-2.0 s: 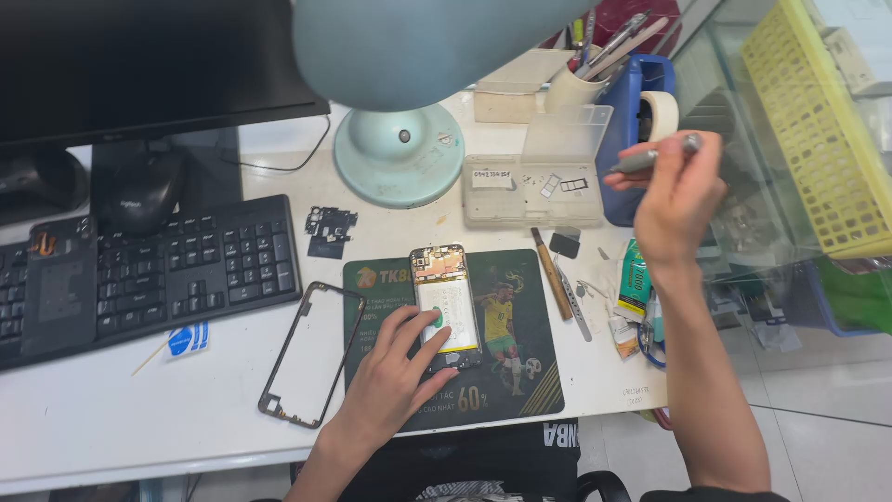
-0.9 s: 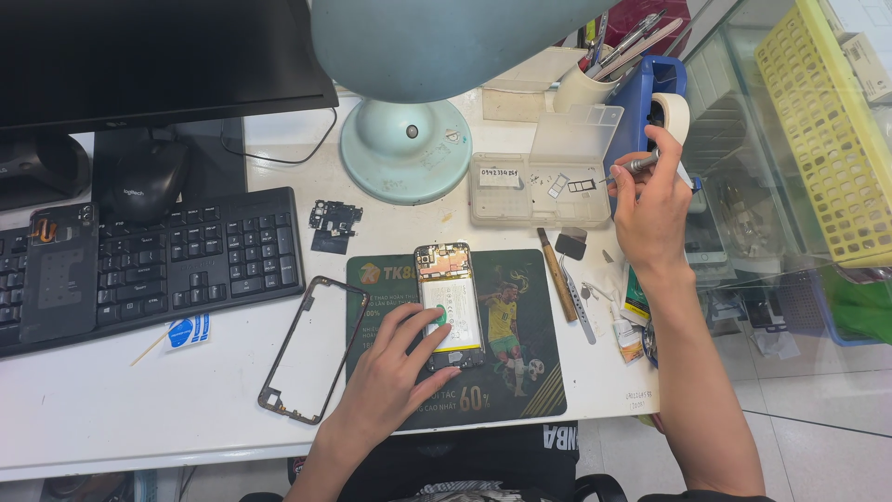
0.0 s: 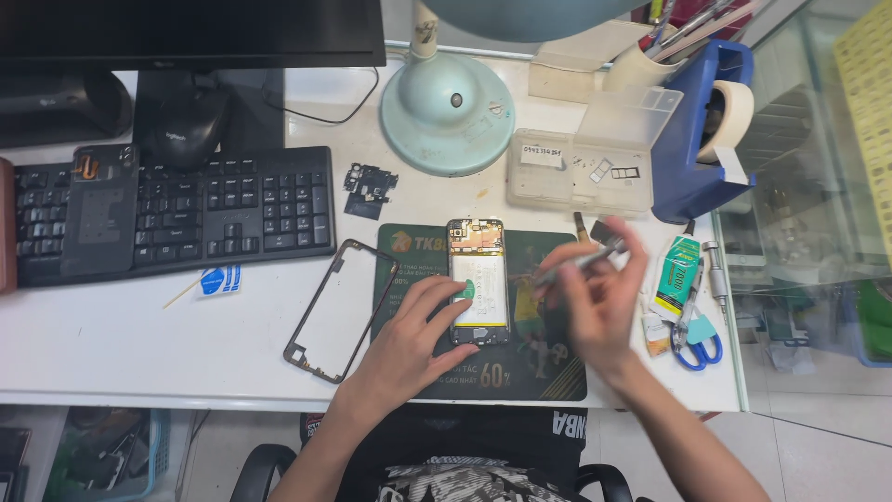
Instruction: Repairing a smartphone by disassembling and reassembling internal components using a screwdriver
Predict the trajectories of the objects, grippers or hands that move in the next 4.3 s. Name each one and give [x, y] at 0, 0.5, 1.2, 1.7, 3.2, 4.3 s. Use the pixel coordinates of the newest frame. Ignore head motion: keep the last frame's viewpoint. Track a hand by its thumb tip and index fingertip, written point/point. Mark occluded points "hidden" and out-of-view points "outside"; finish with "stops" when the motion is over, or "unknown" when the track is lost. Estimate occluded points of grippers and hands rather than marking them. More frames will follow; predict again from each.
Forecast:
silver precision screwdriver: [580, 262] [522, 311] [514, 317] [516, 317] [512, 327] [501, 337]
left hand: [472, 347]/[473, 303] [468, 349]/[474, 311] [467, 349]/[468, 328] [468, 348]/[468, 328] [467, 348]/[468, 328] [469, 349]/[472, 347]
right hand: [566, 267]/[612, 217] [517, 324]/[536, 274] [510, 329]/[524, 281] [512, 329]/[524, 282] [505, 333]/[515, 293] [494, 347]/[474, 295]

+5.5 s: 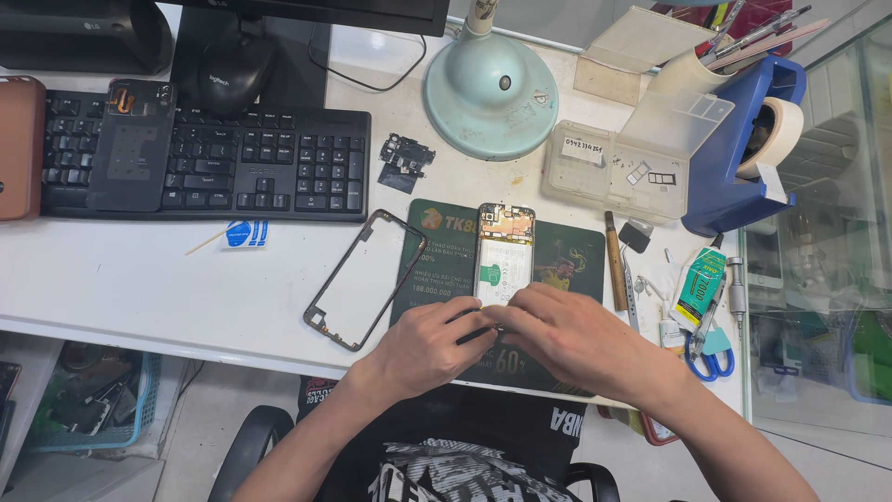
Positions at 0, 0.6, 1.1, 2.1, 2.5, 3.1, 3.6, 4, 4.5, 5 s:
silver precision screwdriver: hidden hidden hidden hidden hidden hidden hidden [756, 222] [738, 159] [728, 160]
opened smartphone with exposed battery: [503, 268] [503, 267] [503, 268] [505, 268] [505, 266] [506, 271] [508, 252] [505, 265] [525, 274] [524, 274]
left hand: [489, 340]/[494, 338] [485, 343]/[490, 342] [486, 339]/[486, 337] [492, 340]/[495, 339] [479, 355]/[535, 283] [490, 375]/[560, 295] [494, 354]/[564, 276] [466, 326]/[523, 281] [493, 352]/[549, 292] [504, 308]/[521, 279]
right hand: [509, 330]/[495, 325] [510, 324]/[509, 324] [502, 332]/[500, 322] [504, 326]/[509, 329] [513, 336]/[506, 333] [501, 328]/[512, 328] [516, 321]/[490, 306] [693, 224]/[798, 165] [734, 160]/[745, 138] [722, 157]/[740, 136]

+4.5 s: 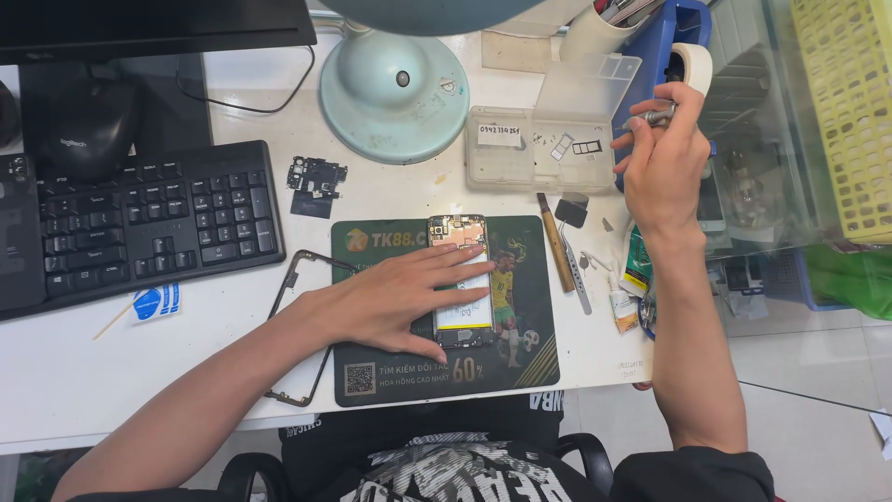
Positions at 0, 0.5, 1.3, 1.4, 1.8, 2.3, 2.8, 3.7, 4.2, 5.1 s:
silver precision screwdriver: [651, 120] [642, 122] [625, 145] [579, 169] [481, 222] [482, 224] [480, 226] [487, 226] [489, 228] [497, 227]
left hand: [444, 365]/[489, 294] [445, 320]/[459, 286] [433, 247]/[436, 214] [436, 256]/[440, 219] [441, 278]/[444, 260] [435, 266]/[438, 262] [435, 268]/[439, 264] [435, 262]/[438, 256] [432, 263]/[439, 258] [380, 225]/[392, 212]
right hand: [647, 122]/[653, 98] [636, 119]/[649, 95] [614, 139]/[647, 107] [570, 173]/[596, 134] [474, 225]/[480, 187] [477, 224]/[482, 188] [475, 227]/[481, 192] [482, 228]/[490, 193] [484, 229]/[492, 194] [492, 225]/[504, 191]

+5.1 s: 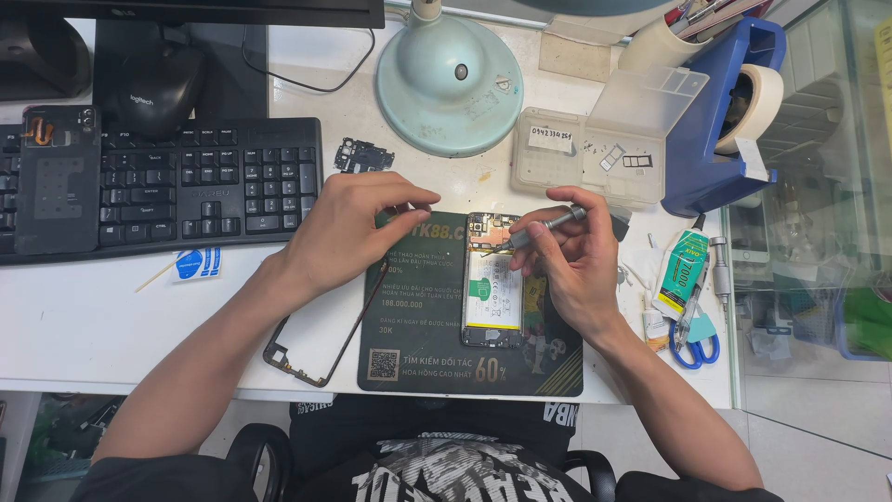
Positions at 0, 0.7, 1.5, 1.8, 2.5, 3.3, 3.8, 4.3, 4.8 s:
silver precision screwdriver: [541, 230] [535, 234] [533, 237] [531, 239] [562, 296] [537, 316] hidden hidden hidden
left hand: [425, 214]/[439, 203] [475, 271]/[481, 269] [471, 272]/[474, 276] [471, 271]/[476, 274] [472, 318]/[479, 276] stops
right hand: [536, 228]/[552, 194] [532, 226]/[546, 197] [528, 231]/[543, 199] [525, 234]/[540, 201] [546, 298]/[582, 264] [530, 318]/[538, 288] [517, 333]/[508, 328] [514, 329]/[491, 322] [521, 333]/[513, 334]

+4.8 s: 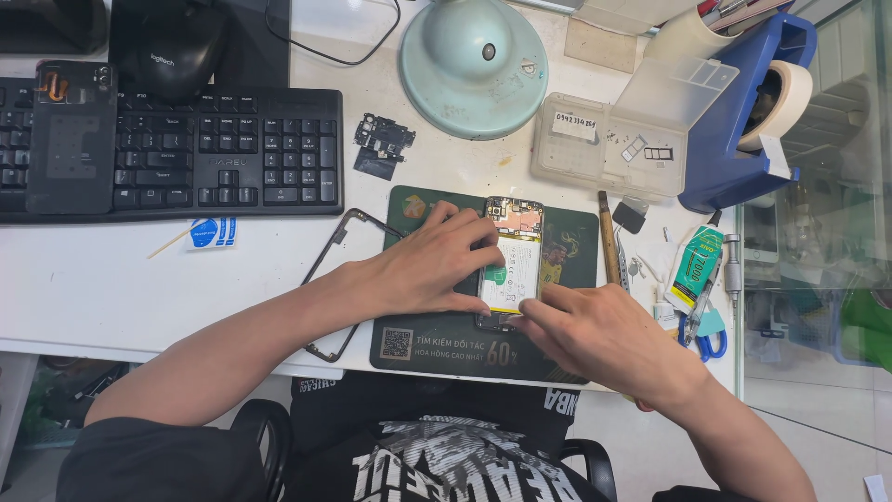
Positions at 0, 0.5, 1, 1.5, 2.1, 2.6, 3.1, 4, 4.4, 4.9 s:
silver precision screwdriver: hidden hidden hidden hidden [570, 254] [519, 216] [550, 208] [552, 215] stops
left hand: [484, 309]/[497, 261] [485, 316]/[497, 264] [485, 318]/[498, 267] [473, 231]/[471, 217] [456, 210]/[450, 200] [449, 203]/[444, 198] [481, 251]/[484, 229] [486, 243]/[488, 241] stops
right hand: [539, 320]/[530, 320] [526, 319]/[530, 316] [525, 319]/[518, 316] [528, 314]/[519, 302] [541, 270]/[591, 204] [503, 226]/[521, 185] [539, 204]/[566, 167] [539, 213]/[569, 171] stops

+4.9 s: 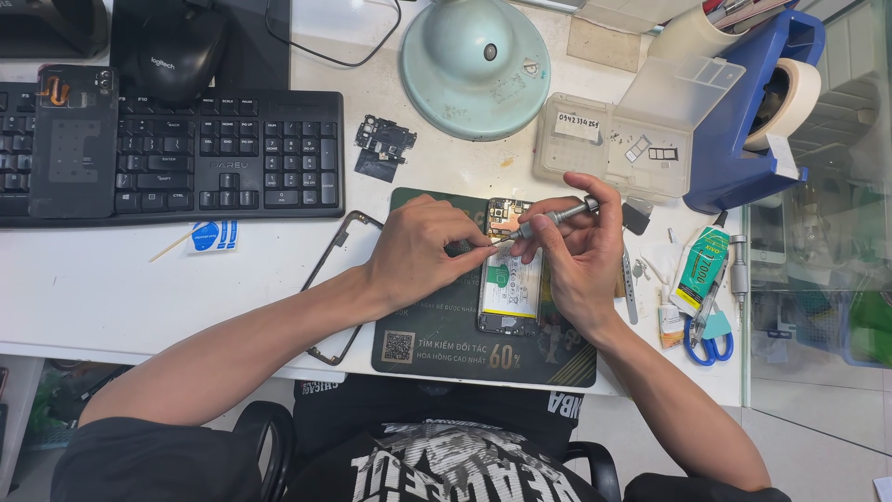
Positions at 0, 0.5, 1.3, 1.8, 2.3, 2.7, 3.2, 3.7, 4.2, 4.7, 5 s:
silver precision screwdriver: [553, 220] [556, 220] [556, 219] [553, 222] [583, 250] [555, 301] [525, 304] hidden hidden hidden hidden
left hand: [487, 246]/[487, 244] [488, 245]/[486, 245] [490, 243]/[488, 245] [490, 246]/[488, 246] [491, 267]/[494, 246] [494, 286]/[488, 254] [496, 288]/[486, 256] [489, 289]/[485, 255] [484, 285]/[485, 254] [497, 297]/[482, 255] [493, 291]/[484, 254]
right hand: [540, 220]/[571, 178] [542, 218]/[576, 177] [543, 218]/[576, 178] [539, 220]/[571, 180] [559, 251]/[617, 203] [539, 306]/[565, 271] [508, 307]/[523, 276] [500, 324]/[471, 324] [491, 319]/[476, 312] [487, 314]/[461, 294] [488, 323]/[466, 313]

